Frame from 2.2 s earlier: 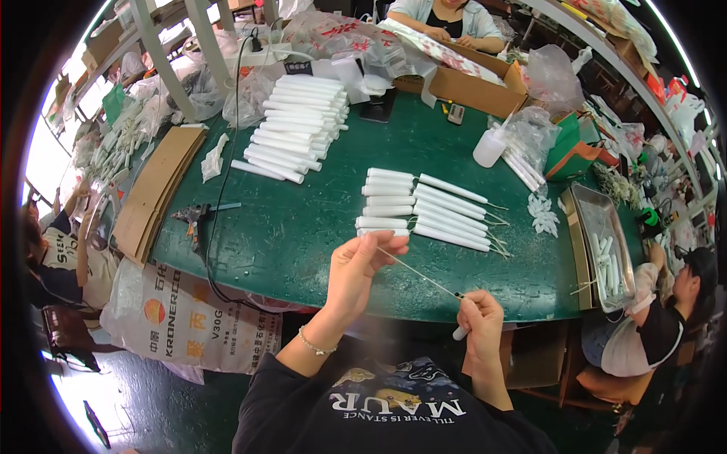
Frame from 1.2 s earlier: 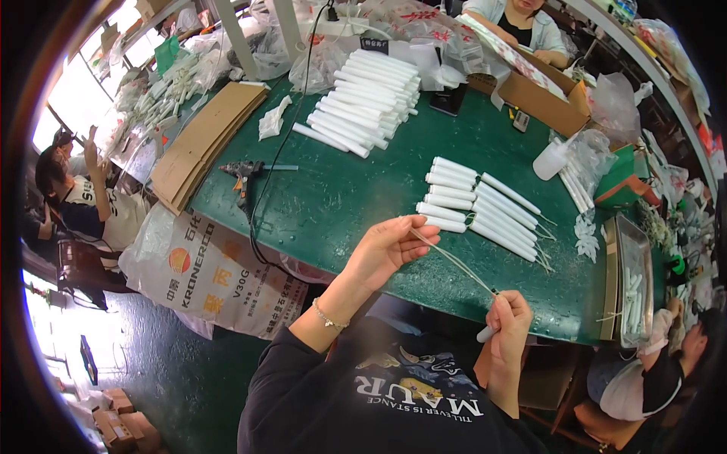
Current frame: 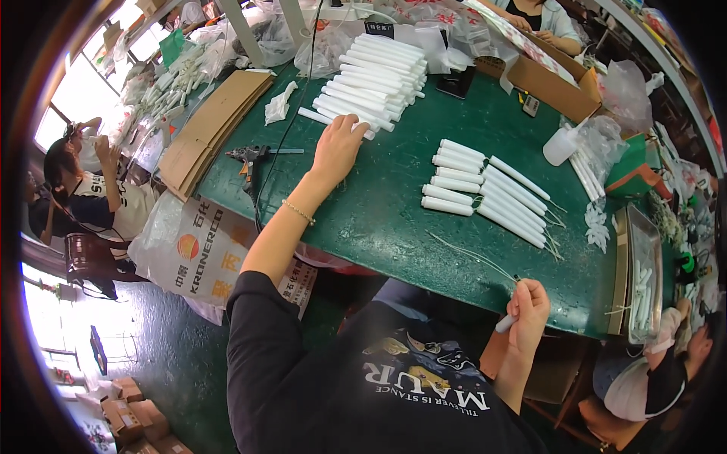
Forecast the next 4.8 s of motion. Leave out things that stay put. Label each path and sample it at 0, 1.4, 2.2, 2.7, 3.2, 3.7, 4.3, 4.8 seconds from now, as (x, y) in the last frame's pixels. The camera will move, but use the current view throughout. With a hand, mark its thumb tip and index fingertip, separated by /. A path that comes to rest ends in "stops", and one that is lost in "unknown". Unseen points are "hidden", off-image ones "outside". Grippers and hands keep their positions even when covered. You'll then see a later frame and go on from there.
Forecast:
short white tube with wires: (509, 320) (542, 306) (514, 289) (508, 291) (497, 312) (469, 286) (442, 222) (451, 221)
long white tapered candle tube: (346, 123) (417, 241) (426, 248) (438, 258) (468, 248) (457, 218) (504, 241) (508, 230)
left hand: (359, 139)/(366, 124) (438, 254)/(454, 238) (452, 263)/(463, 247) (464, 277)/(471, 261) (491, 282)/(498, 271) (396, 121)/(444, 125) (552, 273)/(552, 266) (505, 245)/(526, 244)
right hand: (520, 280)/(519, 284) (582, 281)/(574, 277) (495, 273)/(499, 266) (491, 275)/(494, 264) (512, 275)/(507, 262) (479, 259)/(473, 238) outside outside

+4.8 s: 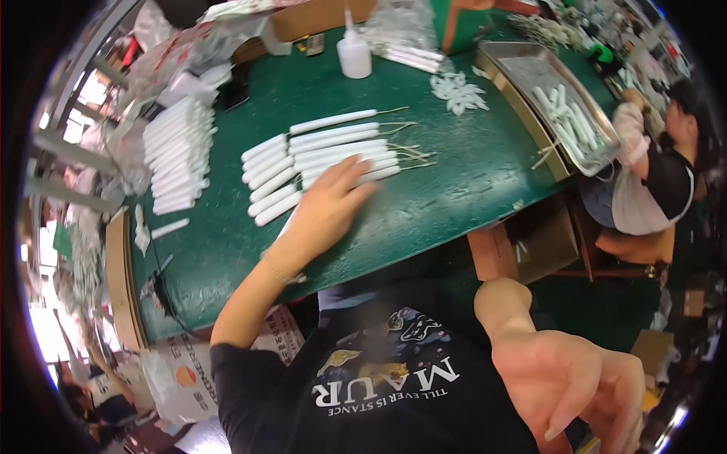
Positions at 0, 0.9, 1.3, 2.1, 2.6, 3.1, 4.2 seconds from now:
short white tube with wires: (287, 222) (287, 207) stops
short white tube with wires: hidden hidden (588, 121) (432, 261) (374, 283) (408, 265) (408, 289)
left hand: (365, 196)/(386, 178) (320, 268)/(345, 248) (323, 267)/(325, 248) (348, 257)/(383, 245) (343, 260)/(354, 238) (252, 239)/(272, 224) (247, 236)/(261, 226)
right hand: outside (595, 95)/(597, 89) (594, 129)/(599, 128) (415, 272)/(428, 242) (367, 281)/(360, 252) (399, 252)/(403, 252) (394, 258)/(393, 260)

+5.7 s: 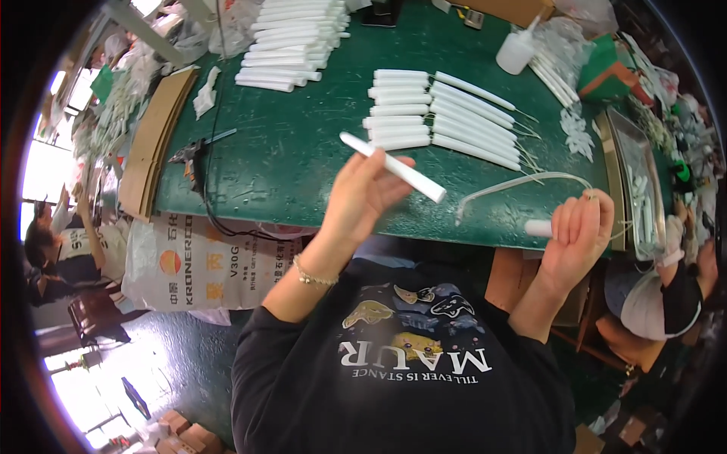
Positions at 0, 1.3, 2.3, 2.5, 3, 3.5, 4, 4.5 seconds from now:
short white tube with wires: (548, 229) (558, 207) (560, 209) (562, 224) (539, 225) (514, 224) (468, 257) (463, 260)
long white tapered candle tube: (393, 167) (441, 203) (436, 203) (419, 191) (392, 172) (401, 160) (397, 133) (406, 135)
left hand: (376, 148)/(386, 149) (413, 186)/(444, 194) (414, 189)/(446, 197) (398, 179)/(429, 185) (377, 165)/(396, 161) (391, 153)/(395, 141) (359, 108)/(395, 105) (366, 108)/(405, 108)
right hand: (591, 198)/(583, 191) (617, 182)/(608, 170) (613, 188)/(605, 185) (591, 208)/(586, 205) (519, 200)/(520, 197) (486, 204)/(487, 201) (461, 218)/(455, 223) (456, 219)/(448, 224)

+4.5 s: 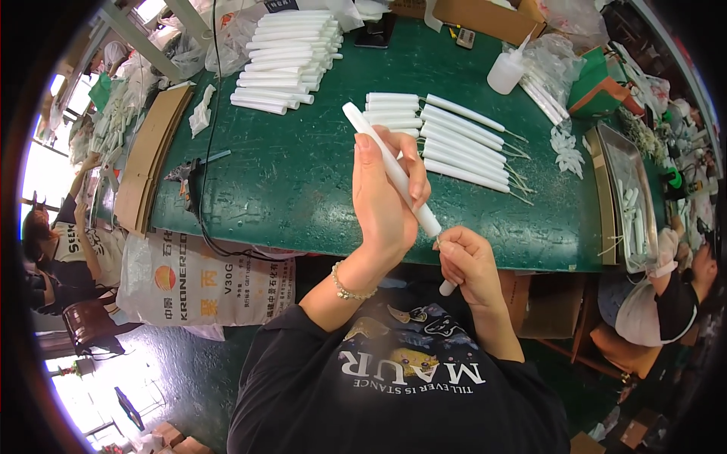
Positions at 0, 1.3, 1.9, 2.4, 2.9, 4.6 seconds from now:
short white tube with wires: (452, 281) (444, 293) (437, 293) (433, 296) (434, 294) (453, 271)
left hand: (356, 137)/(394, 136) (362, 138)/(396, 134) (347, 135)/(382, 127) (347, 135)/(374, 124) (349, 137)/(380, 127) (349, 117)/(358, 114)
right hand: (445, 242)/(437, 247) (443, 248)/(439, 256) (450, 233)/(446, 245) (445, 236)/(439, 247) (444, 238)/(438, 246) (450, 230)/(448, 229)

